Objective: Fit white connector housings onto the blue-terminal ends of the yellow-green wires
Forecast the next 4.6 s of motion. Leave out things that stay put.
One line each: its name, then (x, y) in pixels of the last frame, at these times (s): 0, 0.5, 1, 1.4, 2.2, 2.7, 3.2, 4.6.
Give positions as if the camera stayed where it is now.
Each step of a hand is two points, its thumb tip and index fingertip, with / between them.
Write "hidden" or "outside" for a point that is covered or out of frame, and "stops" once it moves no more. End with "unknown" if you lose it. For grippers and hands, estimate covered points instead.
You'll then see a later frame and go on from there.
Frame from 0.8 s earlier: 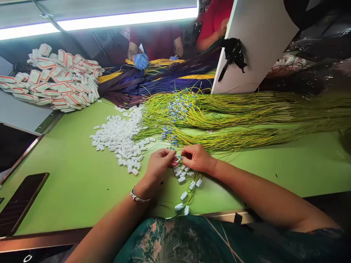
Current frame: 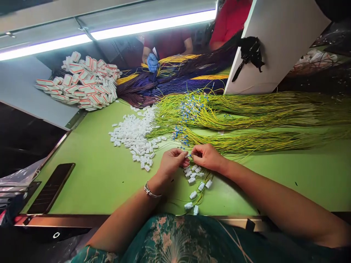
white connector housing: hidden hidden hidden (183, 150) (186, 153) (187, 155) (193, 173) hidden
yellow-green wire with blue terminal: hidden (191, 150) (192, 151) (193, 152) (193, 153) (192, 156) (197, 174) hidden
left hand: (190, 151)/(186, 156) (172, 149)/(174, 150) (162, 139)/(165, 136) (182, 152)/(180, 149) (186, 155)/(183, 152) (189, 157)/(186, 155) (192, 167)/(191, 167) (185, 153)/(187, 155)
right hand: (194, 158)/(193, 160) (191, 152)/(191, 152) (193, 152)/(193, 154) (194, 154)/(195, 155) (195, 155)/(195, 157) (195, 158)/(195, 157) (195, 153)/(192, 154) (191, 156)/(189, 155)

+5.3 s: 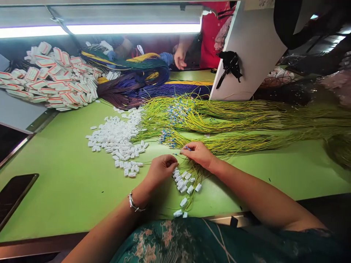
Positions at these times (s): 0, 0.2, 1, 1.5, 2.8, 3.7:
white connector housing: hidden hidden (139, 168) (146, 147) (177, 156) (175, 155)
yellow-green wire with blue terminal: (186, 148) (184, 148) (181, 153) stops
left hand: (177, 164)/(178, 165) (179, 171)/(183, 174) (143, 168)/(143, 168) (147, 147)/(148, 145) (177, 158)/(174, 155) (175, 157)/(172, 154)
right hand: (180, 151)/(183, 156) (181, 149)/(184, 155) (182, 156)/(182, 158) stops

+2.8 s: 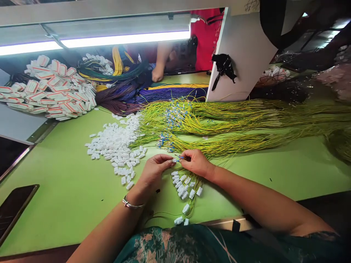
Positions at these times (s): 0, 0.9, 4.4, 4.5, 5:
left hand: (175, 162)/(172, 159) (173, 161)/(170, 158) (133, 199)/(134, 193) (131, 200)/(137, 196) (123, 189)/(126, 185)

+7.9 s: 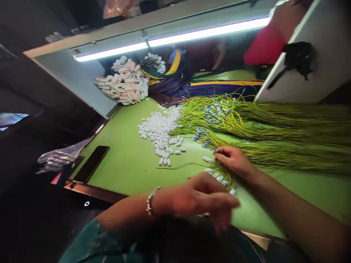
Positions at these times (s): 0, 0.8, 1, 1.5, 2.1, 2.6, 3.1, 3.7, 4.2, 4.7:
white connector housing: hidden (207, 143) (210, 147) (210, 147) (209, 148) (209, 150) (214, 156) (211, 159) stops
white connector housing: hidden hidden hidden hidden hidden hidden hidden hidden (198, 143) (209, 149)
yellow-green wire with blue terminal: (215, 152) (222, 148) (223, 147) (226, 146) (226, 148) (225, 149) (220, 152) hidden hidden hidden

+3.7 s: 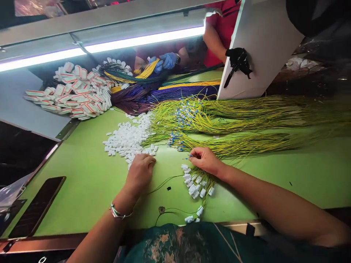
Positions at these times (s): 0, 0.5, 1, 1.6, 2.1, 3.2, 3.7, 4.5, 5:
white connector housing: hidden (169, 152) (181, 156) (185, 160) (187, 160) (184, 165) (184, 165) hidden hidden
white connector housing: hidden hidden hidden hidden hidden (155, 152) (180, 158) (185, 160) (188, 168)
yellow-green wire with blue terminal: hidden hidden hidden hidden hidden (187, 158) (189, 159) (190, 160) (193, 168)
left hand: (152, 162)/(156, 162) (170, 150)/(169, 149) (182, 158)/(182, 153) (184, 159)/(183, 158) (188, 159)/(185, 160) (156, 154)/(157, 153) (181, 160)/(180, 155) (185, 163)/(182, 165) (186, 173)/(188, 175)

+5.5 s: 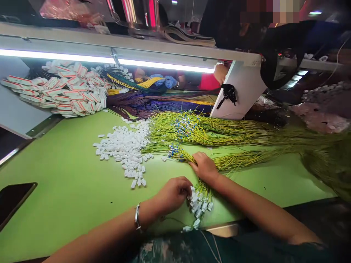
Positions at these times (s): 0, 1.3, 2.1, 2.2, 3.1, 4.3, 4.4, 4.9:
white connector housing: hidden hidden hidden hidden hidden (152, 184) (153, 177) (175, 172)
yellow-green wire with blue terminal: hidden hidden hidden hidden hidden (175, 176) (176, 177) (182, 170)
left hand: (183, 195)/(193, 200) (178, 167)/(180, 157) (177, 158)/(179, 153) (177, 161)/(178, 154) (165, 169)/(168, 167) (152, 183)/(154, 185) (157, 178)/(157, 177) (175, 171)/(173, 169)
right hand: (190, 163)/(192, 161) (190, 165)/(185, 162) (187, 171)/(183, 163) (187, 170)/(183, 161) (186, 171)/(183, 163) (178, 178)/(177, 180) (179, 178)/(178, 179) (184, 173)/(183, 175)

